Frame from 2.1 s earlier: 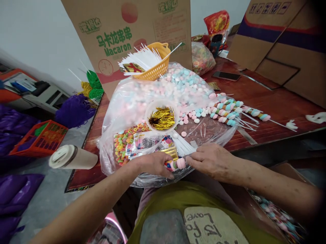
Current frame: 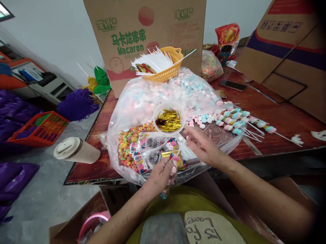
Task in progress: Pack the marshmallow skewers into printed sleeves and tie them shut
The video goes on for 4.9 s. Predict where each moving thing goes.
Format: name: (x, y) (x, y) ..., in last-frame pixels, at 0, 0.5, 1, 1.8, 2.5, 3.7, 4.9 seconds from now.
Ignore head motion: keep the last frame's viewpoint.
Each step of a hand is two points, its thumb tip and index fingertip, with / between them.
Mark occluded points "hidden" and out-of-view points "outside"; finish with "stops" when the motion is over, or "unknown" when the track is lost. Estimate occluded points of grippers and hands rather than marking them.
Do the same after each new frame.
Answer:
pastel marshmallow skewer: (170, 176) (174, 170) (166, 184) (150, 161) (154, 162) (163, 182) (187, 141)
clear printed sleeve: (169, 179) (174, 170) (165, 185) (150, 163) (154, 165) (162, 185) (185, 142)
gold twist tie: hidden hidden hidden hidden (168, 129) (166, 162) hidden
left hand: (175, 161)/(174, 170) (182, 171)/(181, 183) (179, 170)/(178, 178) (154, 146)/(155, 154) (158, 149)/(159, 154) (167, 166)/(165, 173) (165, 155)/(171, 153)
right hand: (183, 150)/(179, 146) (178, 166)/(179, 173) (184, 172)/(173, 169) (173, 121)/(172, 124) (171, 128)/(170, 132) (167, 168)/(171, 172) (184, 157)/(183, 158)

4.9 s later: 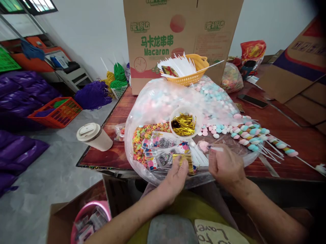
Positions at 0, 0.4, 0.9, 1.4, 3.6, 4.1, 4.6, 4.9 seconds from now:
pastel marshmallow skewer: (207, 146) (193, 177) (230, 168) hidden hidden hidden hidden hidden
clear printed sleeve: (204, 146) (216, 155) (231, 167) hidden hidden hidden hidden hidden
pastel marshmallow skewer: hidden hidden hidden hidden (211, 164) (206, 168) (208, 167) (214, 174)
clear printed sleeve: hidden hidden hidden hidden (187, 161) (190, 166) (196, 170) (204, 182)
left hand: (185, 156)/(186, 155) (187, 157)/(197, 174) (220, 190)/(219, 177) (179, 144)/(177, 147) (188, 159)/(189, 158) (202, 179)/(195, 167) (205, 186)/(203, 168) (209, 216)/(222, 192)
right hand: (202, 161)/(199, 162) (197, 168)/(195, 173) (220, 169)/(218, 164) (276, 188)/(274, 186) (249, 166)/(231, 161) unknown

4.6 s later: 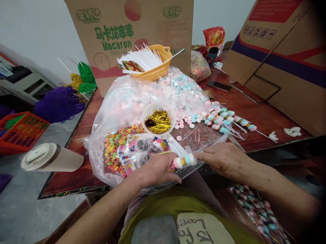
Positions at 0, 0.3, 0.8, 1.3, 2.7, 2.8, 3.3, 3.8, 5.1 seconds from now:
pastel marshmallow skewer: (182, 162) (184, 171) (181, 169) (175, 162) (179, 168) (180, 169) (175, 162) (176, 161) (175, 165)
clear printed sleeve: (172, 167) (174, 182) (167, 173) (162, 166) hidden hidden (166, 164) (169, 162) (167, 168)
left hand: (181, 182)/(178, 164) (175, 223)/(193, 186) (184, 187)/(185, 149) (161, 182)/(162, 177) (190, 189)/(184, 177) (189, 190)/(187, 169) (166, 177)/(164, 172) (167, 168)/(164, 162) (175, 163)/(176, 165)

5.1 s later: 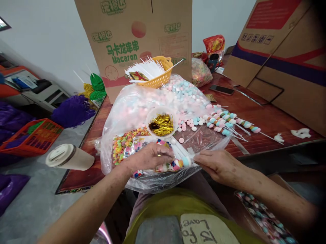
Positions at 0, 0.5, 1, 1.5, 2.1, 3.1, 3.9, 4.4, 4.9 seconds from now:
clear printed sleeve: (169, 166) (172, 166) (175, 165) (175, 167) (175, 163) (179, 163) (172, 169) (174, 163) (175, 167)
left hand: (176, 161)/(177, 164) (180, 159)/(180, 163) (179, 184)/(178, 172) (181, 189)/(177, 175) (180, 182)/(179, 160) (186, 168)/(179, 162) (173, 183)/(178, 177) (177, 177)/(181, 169) (180, 181)/(180, 169)
right hand: (201, 163)/(196, 166) (201, 166)/(196, 169) (201, 159)/(195, 161) (204, 158)/(196, 161) (206, 158)/(200, 160) (200, 167)/(199, 171) (204, 155)/(202, 161) (204, 153)/(199, 156) (201, 158)/(199, 164)

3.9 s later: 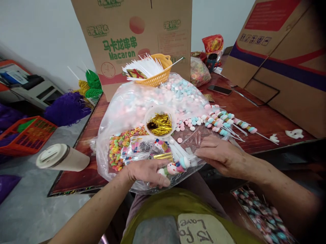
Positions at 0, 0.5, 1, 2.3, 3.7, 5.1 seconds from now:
pastel marshmallow skewer: (175, 168) (176, 162) (177, 166) (178, 162) (172, 167) (170, 169)
clear printed sleeve: (171, 169) (172, 163) (173, 168) (178, 162) (170, 168) (168, 171)
left hand: (171, 185)/(176, 178) (176, 179)/(179, 169) (179, 182)/(178, 170) (186, 180)/(182, 159) (163, 182)/(172, 174) (174, 165)/(179, 162)
right hand: (203, 156)/(201, 162) (203, 154)/(198, 157) (200, 159)/(197, 165) (190, 163)/(190, 169) (193, 157)/(198, 165) (187, 158)/(192, 164)

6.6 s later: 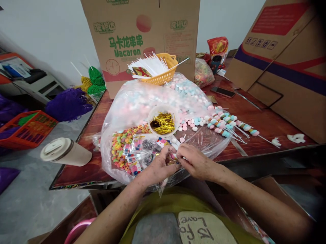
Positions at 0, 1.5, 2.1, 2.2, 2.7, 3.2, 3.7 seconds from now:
pastel marshmallow skewer: (168, 167) hidden (170, 157) (170, 154) (167, 160) (175, 176) (170, 177)
clear printed sleeve: (166, 173) hidden (171, 157) (171, 154) (169, 157) (174, 177) (170, 178)
left hand: (181, 167)/(177, 156) (170, 153)/(170, 155) (171, 163)/(170, 160) (165, 162)/(166, 155) (173, 167)/(172, 161) (179, 160)/(180, 160) (176, 161)/(174, 161)
right hand: (179, 159)/(179, 163) (179, 160)/(172, 162) (182, 156)/(179, 152) (179, 157)/(176, 156) (202, 140)/(199, 133) (184, 141)/(178, 131) (183, 143)/(180, 128)

